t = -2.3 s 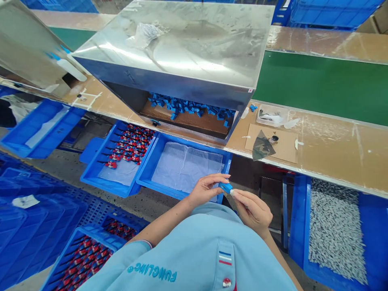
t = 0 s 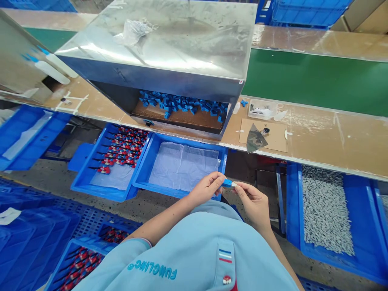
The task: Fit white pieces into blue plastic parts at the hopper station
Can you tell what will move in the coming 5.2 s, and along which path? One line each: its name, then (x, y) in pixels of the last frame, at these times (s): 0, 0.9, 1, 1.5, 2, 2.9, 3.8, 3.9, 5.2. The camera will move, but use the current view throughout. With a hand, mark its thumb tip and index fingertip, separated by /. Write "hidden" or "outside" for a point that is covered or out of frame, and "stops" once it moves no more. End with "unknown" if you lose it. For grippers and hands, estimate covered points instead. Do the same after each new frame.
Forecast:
blue plastic part: (227, 183) (220, 186) (218, 185) (214, 188) (212, 186) (209, 195) (262, 186) (266, 187) (287, 191)
small white plastic piece: (234, 184) (227, 188) (225, 188) (221, 191) (219, 192) (214, 200) (281, 197) (283, 196) (296, 197)
left hand: (227, 177)/(225, 184) (222, 179)/(217, 190) (222, 180)/(217, 189) (218, 177)/(213, 191) (213, 182)/(213, 188) (213, 185)/(210, 194) (264, 178)/(258, 183) (269, 180)/(262, 184) (289, 181)/(285, 189)
right hand: (235, 187)/(232, 184) (229, 189)/(226, 188) (226, 191)/(224, 187) (222, 194)/(221, 192) (220, 194)/(219, 190) (212, 201)/(214, 206) (284, 199)/(278, 200) (285, 198)/(279, 198) (298, 200)/(294, 198)

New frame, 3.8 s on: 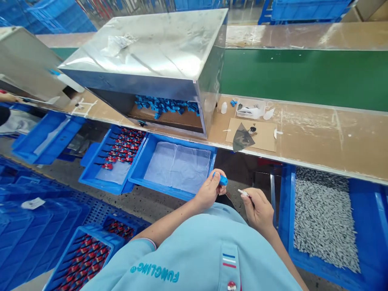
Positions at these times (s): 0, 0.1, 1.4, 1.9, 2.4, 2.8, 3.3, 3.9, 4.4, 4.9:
blue plastic part: (222, 180) (226, 181) (248, 187) (247, 187) (244, 187) (245, 188) (248, 190) (244, 187) (247, 188) (248, 190)
small white plastic piece: (242, 192) (244, 192) (258, 194) (256, 193) (252, 193) (252, 194) (255, 193) (261, 192) (261, 192) (258, 194)
left hand: (220, 172)/(224, 179) (224, 174)/(227, 180) (247, 176)/(249, 186) (245, 176)/(248, 186) (241, 178)/(244, 186) (248, 183)/(246, 188) (248, 180)/(245, 193) (249, 191)/(247, 185) (252, 195)/(251, 186) (253, 195)/(252, 188)
right hand: (244, 195)/(239, 195) (245, 194)/(240, 194) (260, 196)/(256, 195) (258, 196)/(254, 196) (254, 196)/(251, 195) (252, 196)/(251, 195) (256, 195)/(253, 192) (265, 195)/(263, 193) (264, 195)/(261, 192) (263, 199)/(260, 195)

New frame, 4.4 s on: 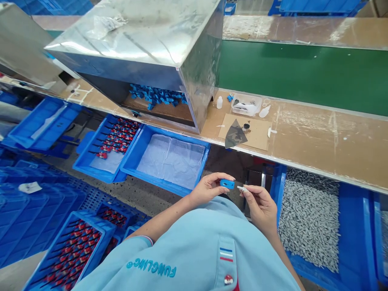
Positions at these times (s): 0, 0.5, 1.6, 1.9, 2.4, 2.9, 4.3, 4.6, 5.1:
right hand: (244, 192)/(242, 189) (242, 196)/(240, 192) (242, 197)/(241, 194) (240, 196)/(241, 195) (239, 197)/(240, 196) (240, 194)/(240, 194) (243, 196)/(242, 193) (245, 197)/(243, 195) (241, 196)/(240, 194)

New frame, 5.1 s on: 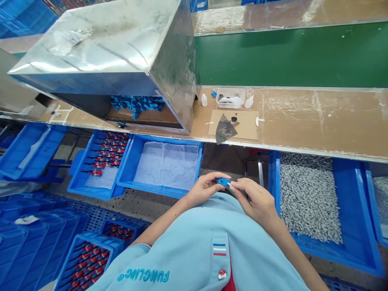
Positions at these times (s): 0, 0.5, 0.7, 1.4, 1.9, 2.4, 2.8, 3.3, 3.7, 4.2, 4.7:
right hand: (233, 189)/(231, 187) (233, 186)/(230, 185) (233, 185)/(231, 183) (234, 185)/(233, 186) (236, 184)/(233, 180) (233, 185)/(233, 186) (234, 184)/(233, 184) (234, 185)/(233, 179) (234, 185)/(233, 179) (233, 182)/(232, 178) (234, 183)/(231, 182)

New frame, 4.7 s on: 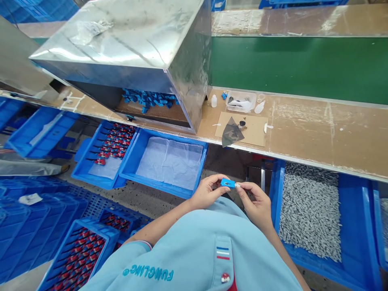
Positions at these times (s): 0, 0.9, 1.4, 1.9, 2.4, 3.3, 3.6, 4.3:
blue plastic part: (228, 184) (232, 190) (230, 189) (230, 190) (231, 187) (229, 187) (231, 185) (233, 190)
small white plastic piece: (237, 185) (240, 186) (238, 186) (238, 186) (239, 186) (238, 190) (240, 186) (242, 191)
left hand: (231, 188)/(230, 182) (232, 185)/(228, 195) (233, 184)/(228, 192) (233, 182)/(227, 196) (236, 188)/(231, 188) (233, 192)/(232, 187) (235, 191)/(233, 183) (238, 195)/(235, 189)
right hand: (238, 188)/(236, 187) (239, 189)/(237, 186) (239, 188)/(235, 187) (239, 187)/(237, 189) (240, 188)/(237, 186) (240, 191)/(237, 190) (242, 189)/(240, 187) (244, 193)/(241, 194)

